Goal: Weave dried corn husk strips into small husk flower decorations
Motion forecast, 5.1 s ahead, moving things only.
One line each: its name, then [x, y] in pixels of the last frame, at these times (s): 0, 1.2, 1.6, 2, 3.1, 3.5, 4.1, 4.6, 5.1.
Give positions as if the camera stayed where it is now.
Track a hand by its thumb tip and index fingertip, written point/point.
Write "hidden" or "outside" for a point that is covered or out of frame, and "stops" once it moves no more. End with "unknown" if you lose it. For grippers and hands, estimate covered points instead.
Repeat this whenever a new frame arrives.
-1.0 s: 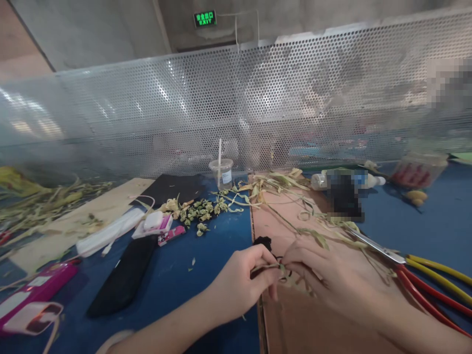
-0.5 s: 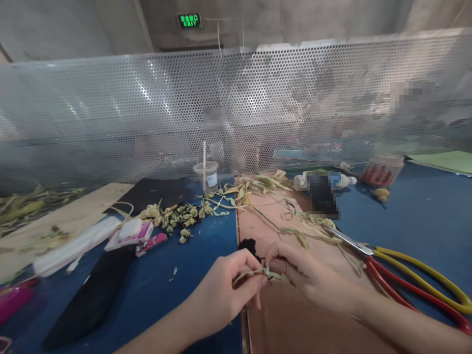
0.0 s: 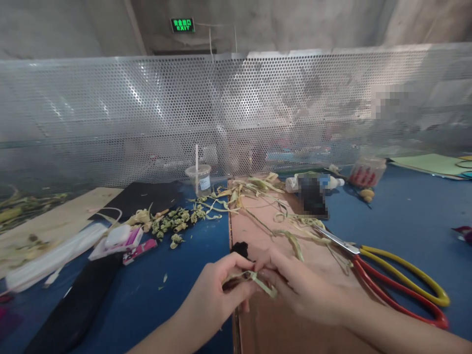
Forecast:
woven corn husk flower on a black elastic loop: [252, 276] [259, 285] [258, 279] [250, 263] [252, 270] [254, 268] [258, 274] stops
left hand: [259, 283]/[256, 277] [266, 289]/[253, 294] [259, 274]/[257, 285] [250, 260]/[247, 265] [248, 267]/[247, 276] [253, 272]/[249, 269] [257, 279]/[253, 263] [259, 280]/[255, 263] [253, 269]/[250, 285]
right hand: [268, 271]/[261, 277] [272, 281]/[262, 284] [272, 274]/[261, 276] [267, 267]/[261, 262] [264, 274]/[258, 281] [260, 263]/[257, 275] [258, 263]/[259, 272] [259, 256]/[265, 269] [261, 260]/[268, 273]

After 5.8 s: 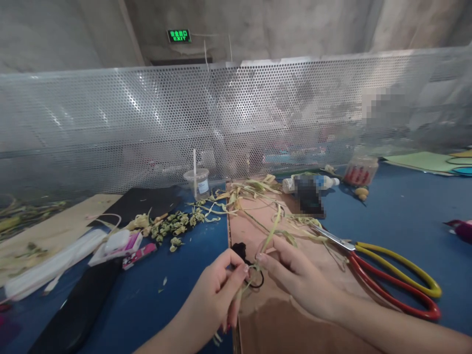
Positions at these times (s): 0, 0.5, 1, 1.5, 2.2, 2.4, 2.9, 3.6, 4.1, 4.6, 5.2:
woven corn husk flower on a black elastic loop: [254, 268] [250, 261] [248, 257] [245, 259] [247, 266] [249, 264] [247, 265] [247, 268] [246, 264] [245, 260] [248, 256]
left hand: [249, 265]/[247, 282] [250, 265]/[247, 275] [249, 265]/[244, 273] [248, 262]/[246, 270] [244, 259]/[244, 265] [248, 265]/[247, 265] [249, 265]/[248, 267] [249, 269]/[245, 274] [248, 268]/[243, 271] [250, 274]/[246, 266] [239, 253]/[233, 239]
right hand: [261, 257]/[265, 267] [263, 255]/[264, 269] [259, 260]/[253, 267] [253, 269]/[251, 274] [252, 271]/[243, 273] [253, 266]/[250, 277] [253, 272]/[248, 277] [251, 285]/[253, 273] [250, 261]/[255, 273] [250, 257]/[254, 275] [255, 252]/[254, 270]

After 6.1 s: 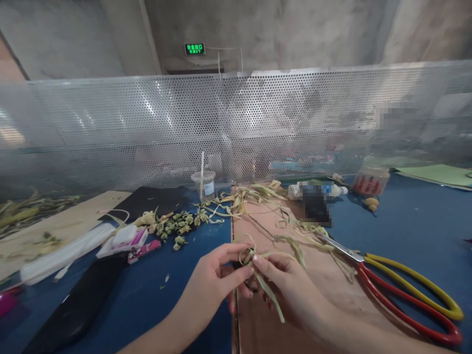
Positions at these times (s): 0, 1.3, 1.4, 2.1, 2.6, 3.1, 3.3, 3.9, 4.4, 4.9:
woven corn husk flower on a black elastic loop: [249, 259] [244, 263] [243, 263] [243, 265] [242, 259] [242, 261] [244, 264] [244, 266] [246, 271] [250, 267]
left hand: [251, 266]/[250, 248] [242, 256]/[241, 251] [242, 255]/[239, 251] [244, 263]/[244, 254] [246, 264]/[245, 259] [244, 262]/[241, 258] [242, 258]/[242, 256] [247, 263]/[246, 260] [250, 268]/[251, 268] [254, 271]/[251, 266]
right hand: [256, 257]/[251, 276] [256, 284]/[244, 275] [261, 289]/[248, 274] [269, 296]/[253, 273] [267, 300]/[246, 273] [255, 309]/[238, 281] [259, 300]/[242, 280] [258, 280]/[246, 277] [249, 265]/[238, 260] [255, 256]/[252, 250]

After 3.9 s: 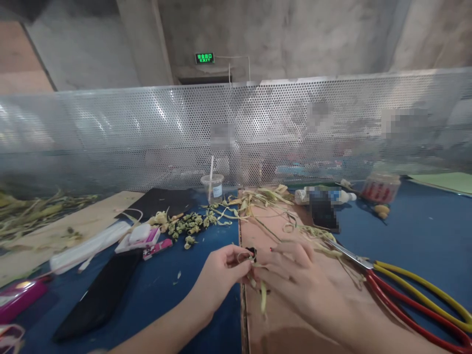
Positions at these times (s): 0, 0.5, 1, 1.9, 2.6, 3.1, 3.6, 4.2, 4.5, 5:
left hand: [256, 263]/[255, 260] [259, 267]/[260, 268] [263, 270]/[260, 266] [260, 266]/[246, 259] [259, 271]/[250, 252] [260, 275]/[258, 262] [263, 274]/[259, 267] [251, 251]/[246, 258] [241, 241]/[235, 250] [234, 237]/[233, 248]
right hand: [267, 279]/[256, 275] [258, 264]/[248, 259] [264, 256]/[261, 251] [264, 263]/[263, 269] [261, 275]/[256, 277] [258, 266]/[259, 266] [258, 265]/[260, 266] [261, 263]/[251, 244] [261, 275]/[253, 235] [254, 290]/[252, 237]

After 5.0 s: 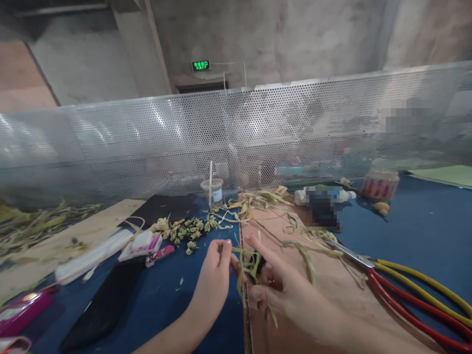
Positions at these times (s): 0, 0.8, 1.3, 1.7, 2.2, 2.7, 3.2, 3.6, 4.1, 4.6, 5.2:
woven corn husk flower on a black elastic loop: [251, 265] [250, 265] [255, 263] [257, 259] [262, 262] [263, 265] stops
left hand: [234, 241]/[233, 252] [224, 234]/[222, 241] [221, 230]/[220, 240] [226, 233]/[227, 228] [260, 278]/[259, 250] [264, 277]/[261, 252] [262, 276]/[256, 262] [263, 275]/[259, 257] [266, 283]/[260, 258] [268, 296]/[262, 262] [265, 290]/[258, 259]
right hand: [255, 293]/[252, 240] [259, 284]/[261, 237] [268, 268]/[265, 227] [272, 264]/[265, 224] [276, 267]/[260, 232] [277, 267]/[261, 240] [271, 280]/[252, 242] [275, 275]/[255, 237] [278, 280]/[256, 238] [289, 286]/[255, 241] [298, 281]/[260, 234]

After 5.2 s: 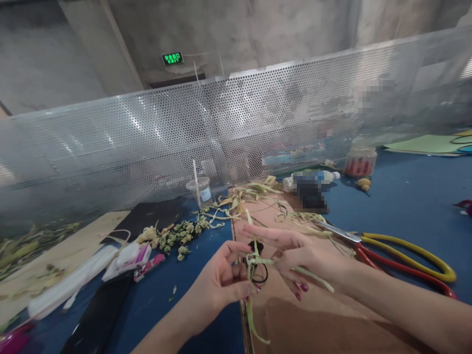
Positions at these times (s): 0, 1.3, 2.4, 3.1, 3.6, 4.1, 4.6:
left hand: [257, 288]/[248, 256] [258, 280]/[252, 261] [255, 280]/[245, 260] [252, 269]/[250, 253] [256, 272]/[247, 266] [256, 276]/[239, 267] [252, 272]/[237, 266]
right hand: [289, 272]/[248, 229] [265, 276]/[240, 240] [264, 275]/[247, 228] [263, 279]/[247, 224] [259, 285]/[241, 233] [262, 283]/[242, 232] [261, 278]/[245, 231]

